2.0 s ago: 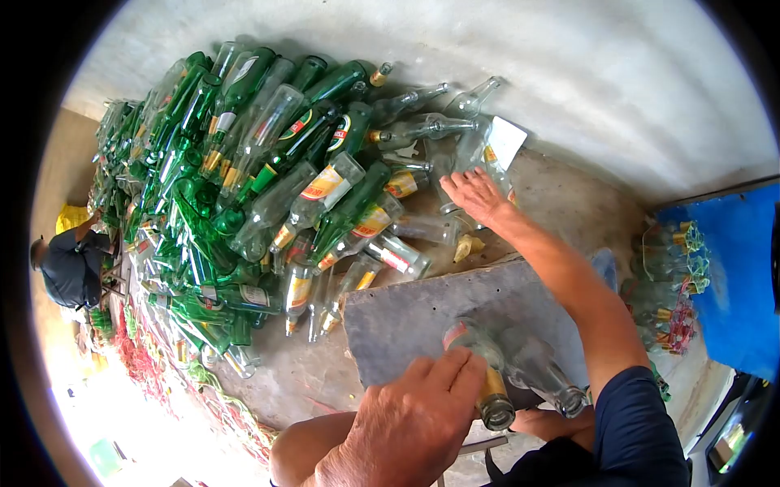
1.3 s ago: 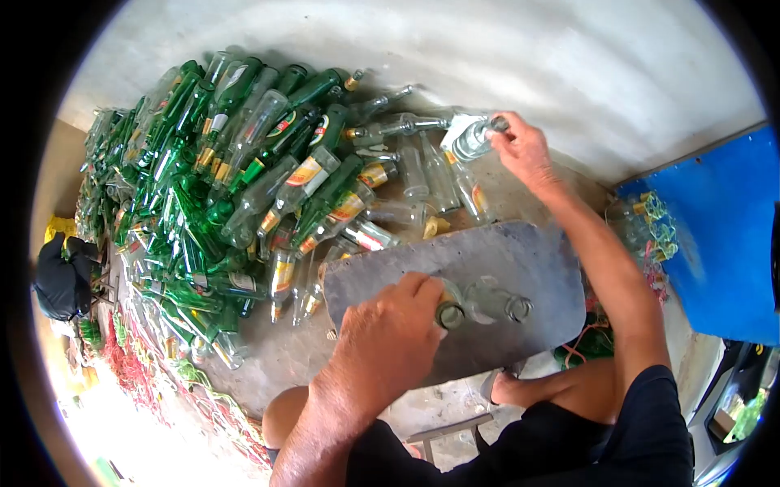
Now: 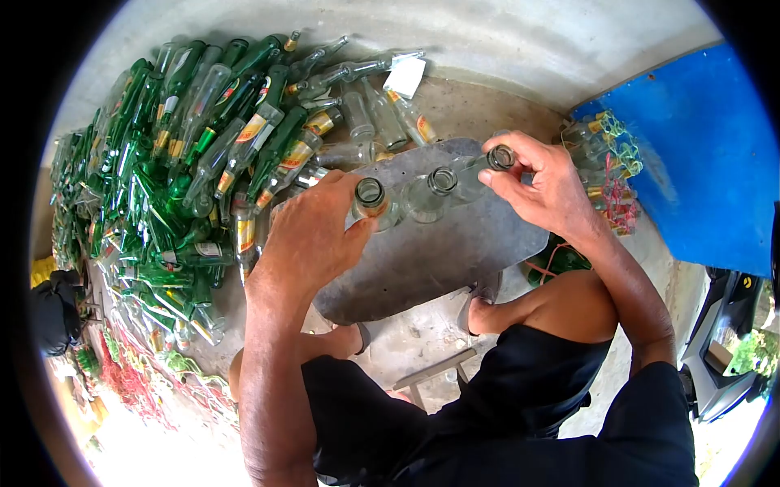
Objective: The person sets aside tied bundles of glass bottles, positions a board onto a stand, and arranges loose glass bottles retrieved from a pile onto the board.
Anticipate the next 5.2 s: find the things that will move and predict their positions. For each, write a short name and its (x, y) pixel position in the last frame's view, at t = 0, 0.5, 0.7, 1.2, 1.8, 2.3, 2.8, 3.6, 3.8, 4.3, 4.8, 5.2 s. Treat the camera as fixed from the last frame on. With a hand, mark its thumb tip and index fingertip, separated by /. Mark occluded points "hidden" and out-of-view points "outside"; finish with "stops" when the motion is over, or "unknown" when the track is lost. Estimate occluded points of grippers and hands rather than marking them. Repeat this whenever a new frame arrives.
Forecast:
clear bottle with gold neck label: (375, 206) (377, 204) (377, 203) (376, 201) (371, 198) stops
clear glass bottle: (430, 195) (430, 195) (430, 195) (427, 194) (422, 180) (421, 181) (419, 172) (413, 166) (415, 171) stops
left hand: (369, 218)/(364, 191) (368, 215)/(360, 187) (367, 213)/(359, 192) (370, 217)/(368, 183) (366, 211)/(364, 182) (368, 206)/(366, 177) (364, 201)/(361, 169) (365, 202)/(361, 172) (366, 202)/(362, 174) (363, 202)/(361, 173) (364, 207)/(361, 165) (343, 216)/(339, 166)
right hand: (486, 176)/(489, 155) (483, 187)/(479, 143) (464, 190)/(452, 146) (449, 207)/(446, 172) (441, 190)/(442, 161) (440, 190)/(444, 163) (442, 187)/(442, 153) (424, 172)/(442, 145) (424, 177)/(441, 149) (429, 177)/(429, 148) (431, 180)/(427, 136) (444, 105)/(448, 104)

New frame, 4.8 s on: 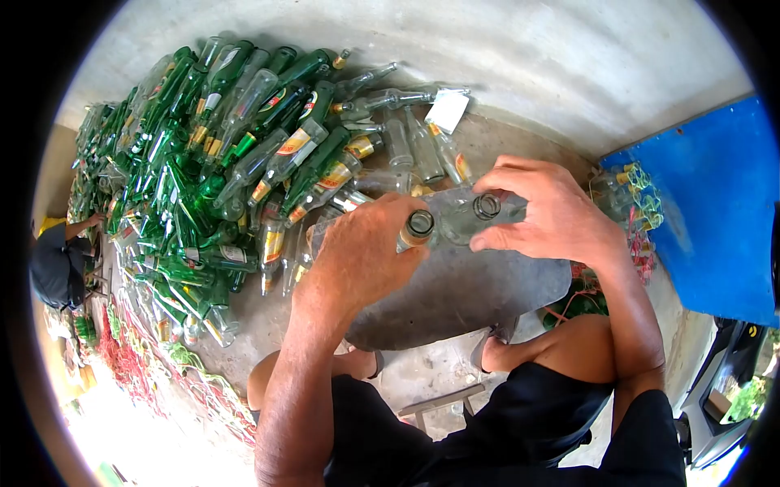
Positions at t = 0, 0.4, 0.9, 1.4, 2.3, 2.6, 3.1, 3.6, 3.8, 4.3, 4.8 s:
clear bottle with gold and red labels: (452, 157) (452, 157) (452, 157) (449, 153) (486, 106) (572, 138) (578, 278) (463, 300) (444, 295) (435, 285) (434, 285)
left hand: (417, 250)/(418, 208) (397, 257)/(399, 208) (389, 253)/(388, 196) (378, 258)/(380, 200) (406, 266)/(398, 209) (408, 265)/(401, 212) (400, 278)/(393, 219) (392, 307)/(389, 247) (390, 309)/(383, 247) (388, 316)/(379, 254) (396, 325)/(387, 265)
right hand: (486, 236)/(487, 193) (492, 153)/(494, 151) (453, 161)/(466, 144) (447, 172)/(458, 159) (485, 132)/(498, 109) (561, 154)/(570, 132) (545, 305)/(561, 257) (453, 316)/(450, 275) (439, 311)/(438, 266) (430, 305)/(435, 260) (432, 310)/(438, 253)

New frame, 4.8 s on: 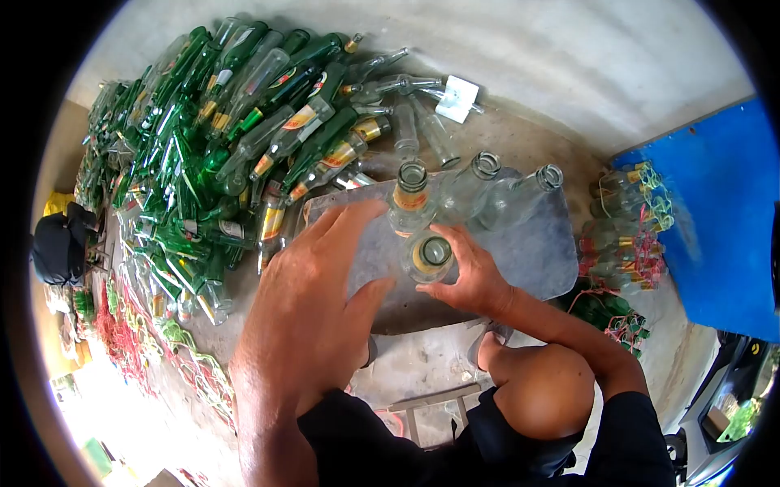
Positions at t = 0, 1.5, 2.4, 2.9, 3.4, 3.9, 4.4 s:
clear glass bottle: (444, 97) (444, 97) (458, 96) (478, 104) (570, 147) (578, 261) (512, 278)
left hand: (376, 281)/(371, 213) (364, 193)/(380, 146) (363, 187)/(383, 142) (373, 232)/(377, 174) (361, 263)/(369, 199) (365, 281)/(369, 217) (371, 300)/(373, 240)
right hand: (425, 287)/(435, 224) (477, 120)/(487, 105) (480, 103)/(483, 113) (512, 101)/(519, 115) (626, 131)/(635, 152) (639, 248)/(643, 250) (561, 281)/(570, 265)

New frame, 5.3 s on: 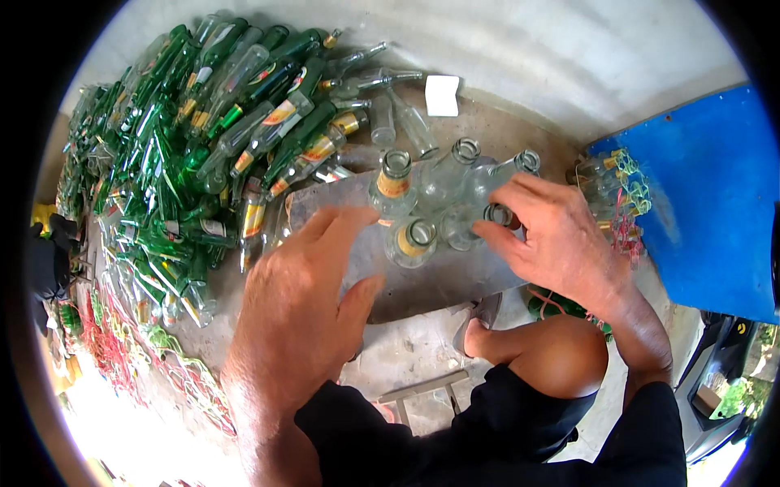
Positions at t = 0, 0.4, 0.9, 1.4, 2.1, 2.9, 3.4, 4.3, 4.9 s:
white folded paper: (442, 96) (442, 96) (442, 96) (442, 96) (442, 97) (491, 64) (316, 27) outside hidden
left hand: (366, 283)/(366, 221) (379, 273)/(378, 211) (371, 248)/(377, 184) (360, 220)/(363, 165) (357, 164)/(360, 139) (328, 202)/(333, 156) (178, 254)/(163, 162) outside outside
right hand: (488, 227)/(511, 217) (491, 238)/(507, 201) (576, 141)/(574, 152) (486, 111)/(477, 98) (459, 94)/(448, 89) (512, 66)/(510, 63) (469, 19)/outside (416, 335)/(387, 304) (542, 278)/(521, 244)

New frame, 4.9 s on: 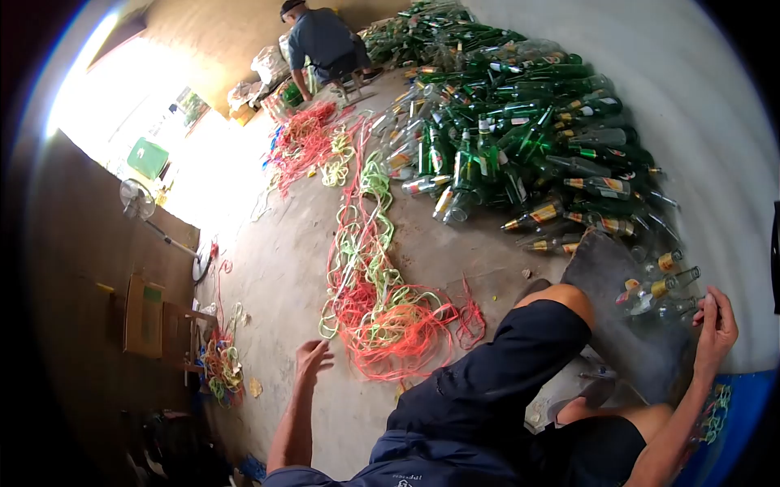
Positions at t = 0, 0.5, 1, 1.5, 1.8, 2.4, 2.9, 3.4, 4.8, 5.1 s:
clear glass bottle: (655, 265) (655, 265) (655, 265) (655, 265) (655, 265) (659, 260) (683, 276) (740, 317) (680, 338) (673, 341)
left hand: (325, 341)/(325, 343) (621, 215)/(618, 208) (645, 219)/(645, 222) (639, 211)/(640, 219) (643, 205)/(648, 212) (654, 203)/(658, 210) (656, 213)/(656, 222) (651, 230)/(652, 243) (654, 242)/(652, 253) (661, 243)/(656, 253)
right hand: (711, 300)/(710, 288) (749, 338)/(749, 332) (698, 297)/(697, 294) (666, 288)/(667, 286) (655, 278)/(662, 281) (651, 277)/(658, 282) (683, 279)/(681, 286) (727, 342)/(728, 329) (644, 345)/(664, 342) (642, 348)/(662, 344)

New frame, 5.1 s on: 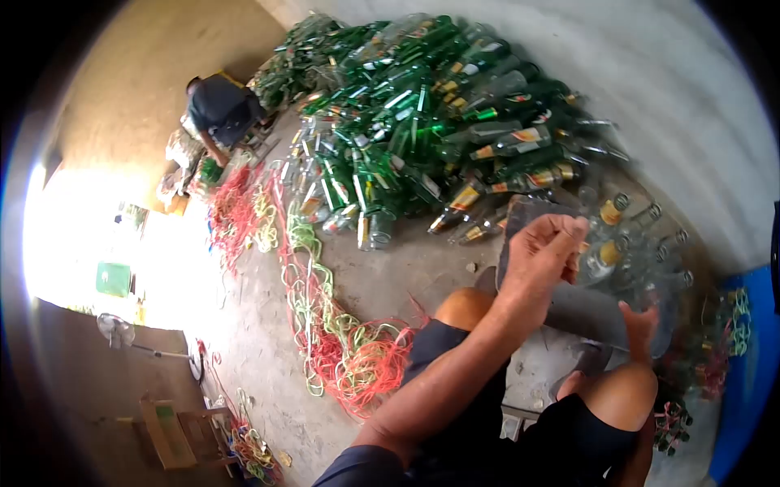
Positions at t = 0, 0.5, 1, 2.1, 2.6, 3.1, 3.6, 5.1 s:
left hand: (577, 218)/(576, 232) (572, 227)/(571, 244) (566, 232)/(565, 251) (462, 223)/(468, 237) (461, 223)/(462, 225) (451, 252)/(448, 249) (454, 242)/(449, 234) (477, 249)/(471, 246)
right hand: (623, 304)/(646, 289) (624, 303)/(649, 284) (623, 304)/(642, 287) (654, 348)/(667, 332) (683, 388)/(690, 375) (691, 391)/(700, 378) (683, 361)/(694, 363) (691, 375)/(690, 373)

